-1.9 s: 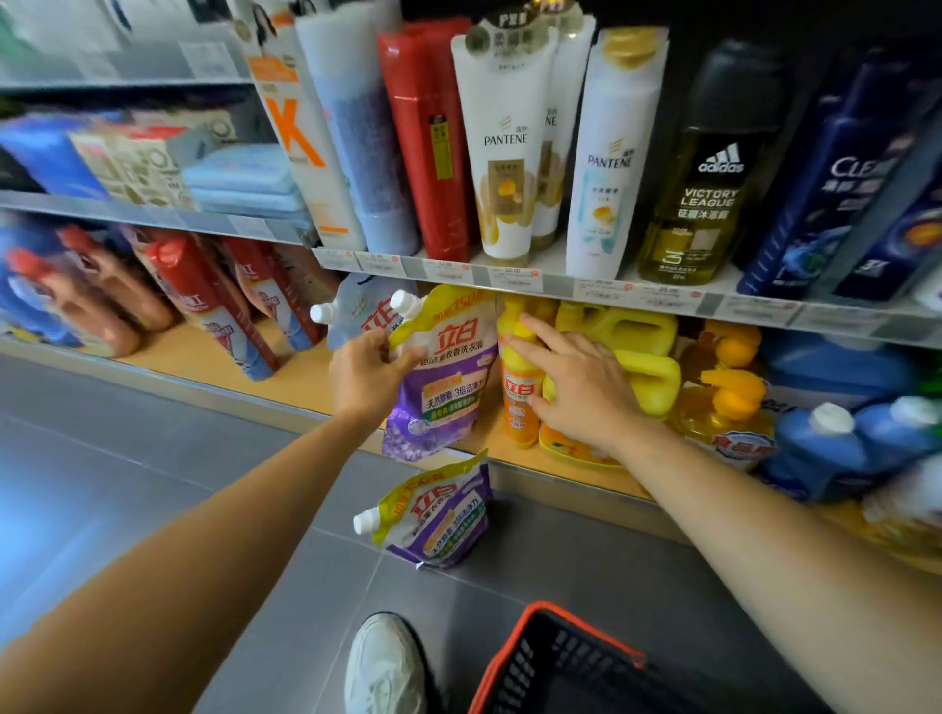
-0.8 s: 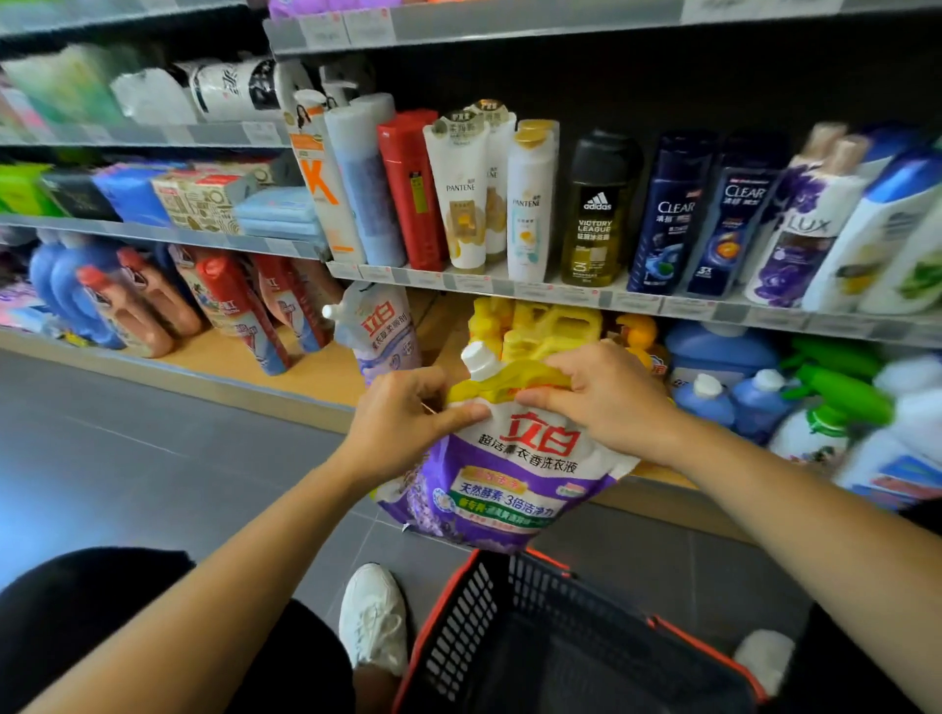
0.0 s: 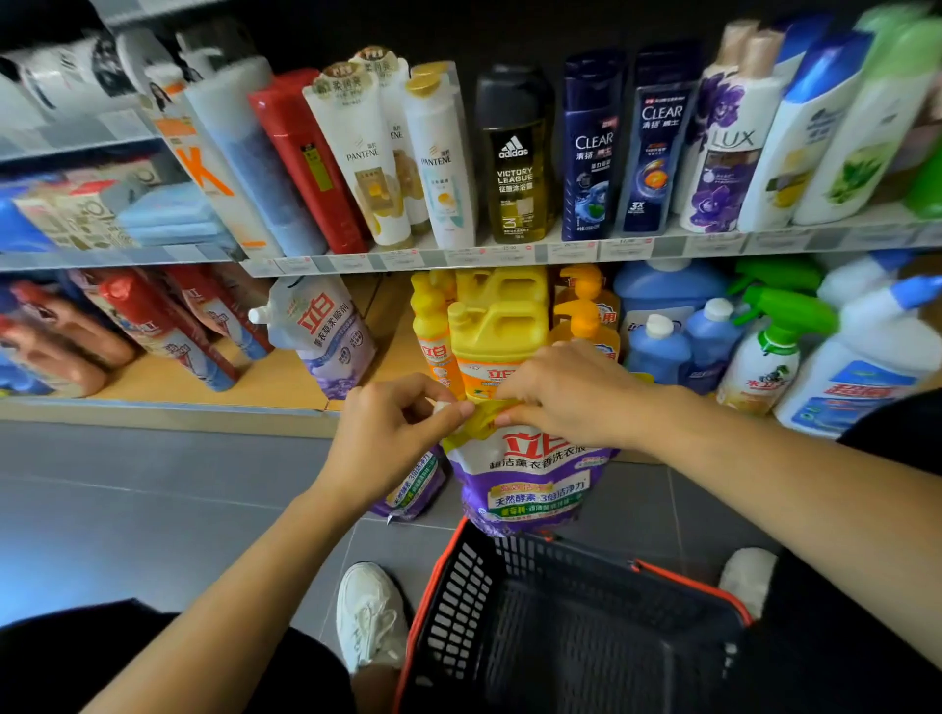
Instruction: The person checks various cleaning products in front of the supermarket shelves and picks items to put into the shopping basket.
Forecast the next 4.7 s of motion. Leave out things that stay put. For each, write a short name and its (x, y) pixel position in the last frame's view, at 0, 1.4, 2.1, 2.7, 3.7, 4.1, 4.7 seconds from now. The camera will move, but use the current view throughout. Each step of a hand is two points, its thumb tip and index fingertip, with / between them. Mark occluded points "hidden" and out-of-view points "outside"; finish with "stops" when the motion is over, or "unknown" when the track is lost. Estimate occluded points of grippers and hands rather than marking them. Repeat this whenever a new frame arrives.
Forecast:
yellow-topped purple and white detergent pouch: (527, 464) (538, 372) (461, 417) (528, 412) (506, 408) (441, 438) (481, 374)
left hand: (467, 402)/(455, 404) (447, 429)/(455, 432) (444, 353)/(441, 341) (484, 418)/(485, 370) (436, 390)/(433, 395) (432, 369)/(429, 362) (406, 458)/(387, 409)
right hand: (483, 415)/(510, 419) (548, 289)/(539, 301) (501, 381)/(488, 341) (533, 341)/(522, 340) (560, 302)/(551, 294) (454, 406)/(449, 352) (467, 336)/(462, 301)

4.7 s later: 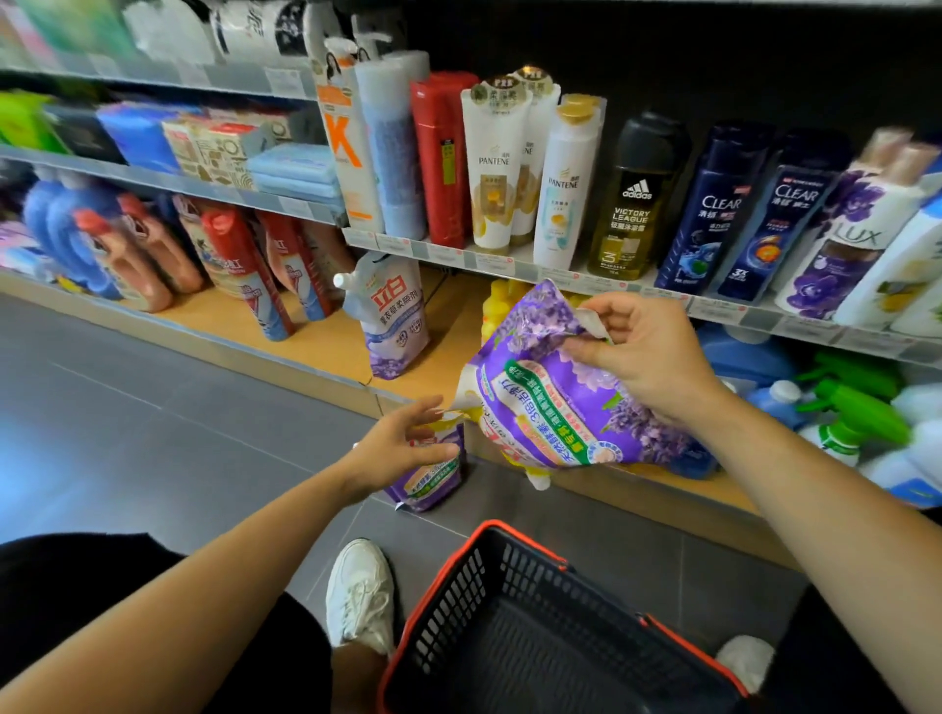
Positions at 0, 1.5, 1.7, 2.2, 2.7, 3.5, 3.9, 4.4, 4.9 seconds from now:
yellow-topped purple and white detergent pouch: (556, 390) (419, 357) (417, 359) (421, 358) (418, 345) (426, 283) stops
yellow-topped purple and white detergent pouch: (431, 474) (431, 474) (431, 474) (431, 474) (431, 474) (423, 458) (406, 371) (423, 348) (434, 324)
left hand: (459, 450)/(446, 399) (425, 288)/(426, 289) (426, 292)/(426, 279) (358, 316)/(351, 310) (372, 309)/(356, 309) (377, 445)/(371, 440) (338, 350)/(328, 338) (427, 375)/(381, 355) (434, 352)/(397, 331)
right hand: (561, 351)/(567, 318) (431, 367)/(444, 344) (435, 325)/(444, 336) (442, 314)/(445, 325) (447, 321)/(458, 296) (433, 403)/(437, 407) (411, 305)/(411, 308) (420, 280)/(418, 285) (443, 279)/(447, 288)

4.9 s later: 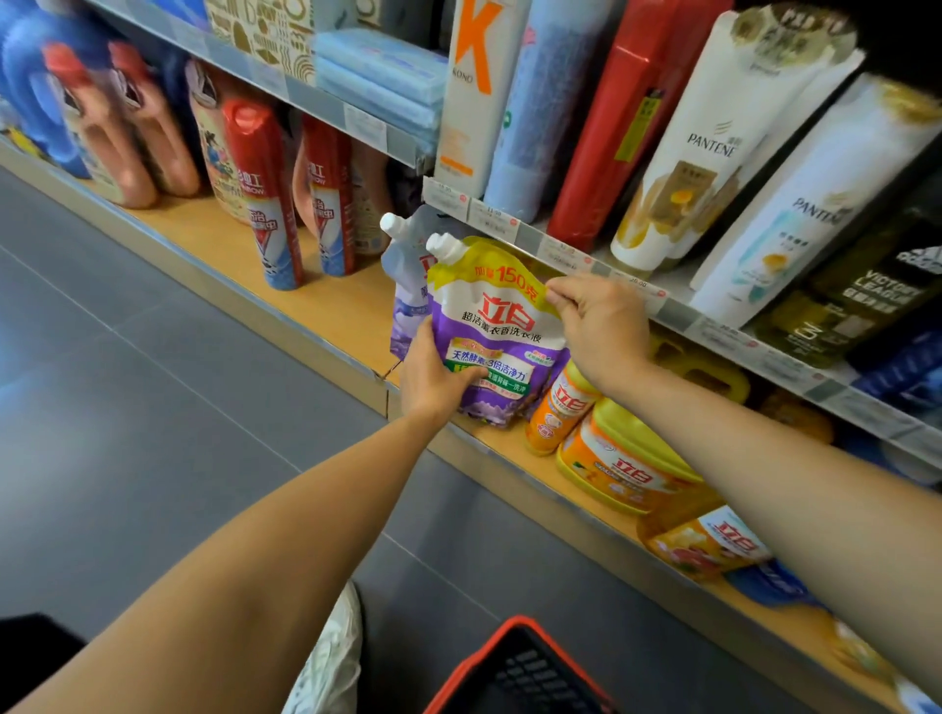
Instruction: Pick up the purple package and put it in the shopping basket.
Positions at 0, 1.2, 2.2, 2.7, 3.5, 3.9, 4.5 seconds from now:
yellow-topped purple and white detergent pouch: (497, 333) (497, 360) (517, 367) stops
pale purple fabric softener pouch: (415, 280) (353, 320) outside outside outside outside outside
left hand: (489, 368)/(447, 328) (346, 245)/(341, 258) (824, 704)/(819, 618) (911, 687)/(936, 673) outside/(899, 680) outside outside
right hand: (550, 289)/(547, 301) (522, 351)/(524, 296) (908, 699)/outside outside outside outside outside

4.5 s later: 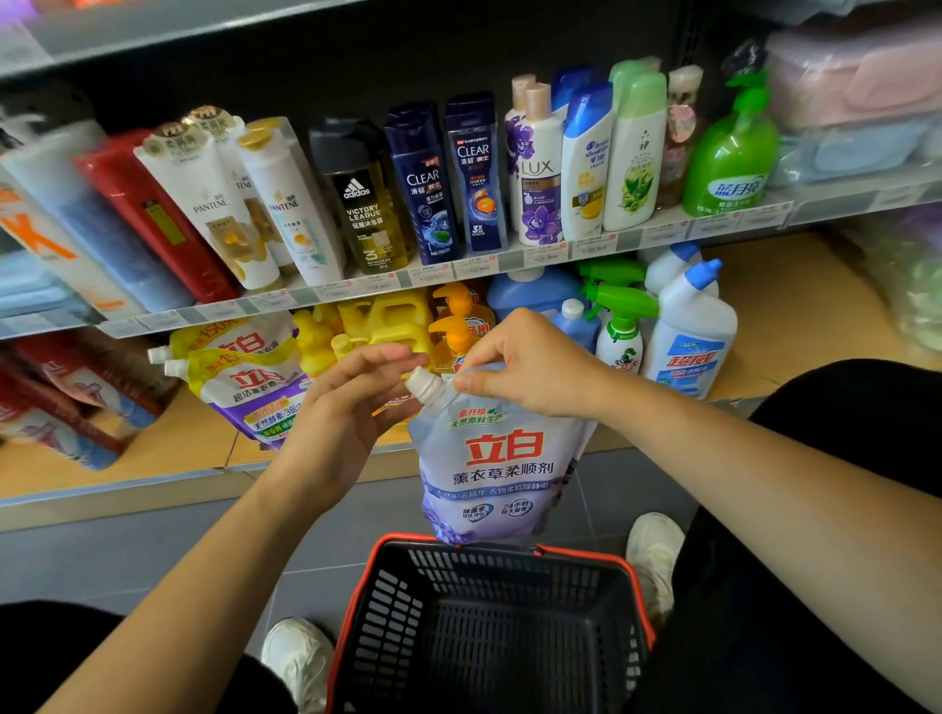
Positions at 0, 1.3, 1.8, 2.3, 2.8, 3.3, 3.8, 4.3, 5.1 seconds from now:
pale purple fabric softener pouch: (496, 459) (488, 468) (480, 469) (481, 471) (478, 472) (480, 471) (480, 474) (477, 477) (501, 422)
left hand: (399, 372)/(410, 358) (393, 377)/(407, 375) (377, 374)/(401, 378) (399, 397)/(403, 383) (381, 410)/(401, 373) (409, 400)/(403, 405) (409, 418)/(408, 407) (413, 415)/(409, 409) (413, 467)/(414, 460)
right hand: (457, 374)/(457, 378) (445, 389)/(447, 392) (439, 394)/(438, 394) (437, 398)/(437, 400) (437, 400)/(436, 406) (438, 400)/(435, 405) (439, 406)/(435, 408) (437, 408)/(433, 410) (528, 325)/(520, 315)

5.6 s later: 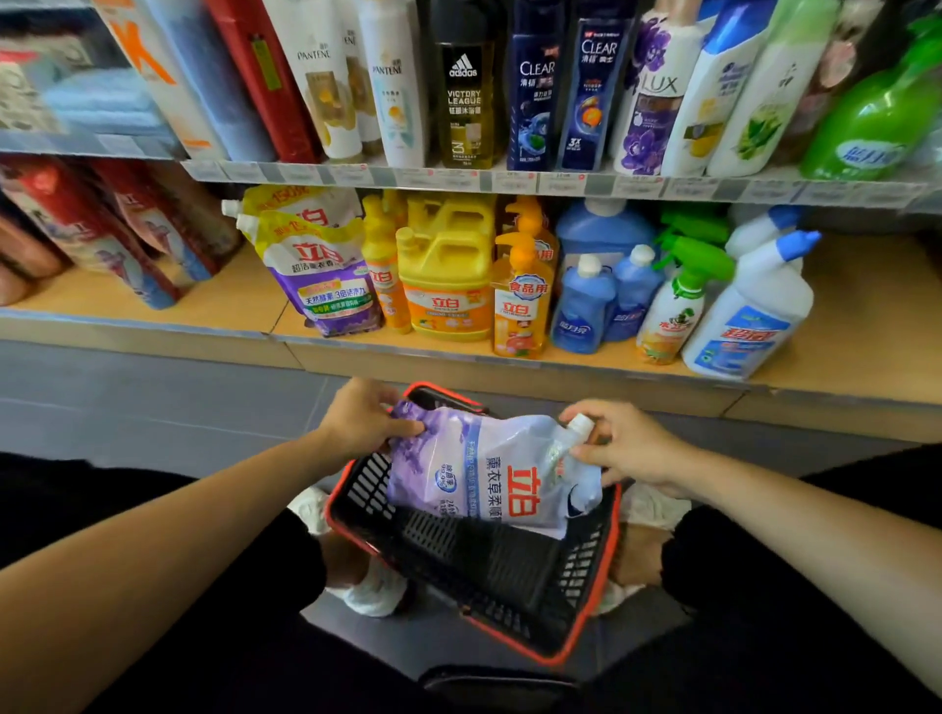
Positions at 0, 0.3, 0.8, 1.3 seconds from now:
pale purple fabric softener pouch: (493, 467) (476, 509) (473, 496) (473, 490)
black shopping basket with red handles: (474, 527) (474, 527) (474, 527) (474, 504)
left hand: (419, 429)/(404, 424) (424, 457)/(400, 454) (428, 431)/(434, 409) (387, 410)/(406, 382)
right hand: (574, 454)/(561, 429) (545, 504)/(539, 495) (533, 488)/(518, 461) (553, 446)/(535, 425)

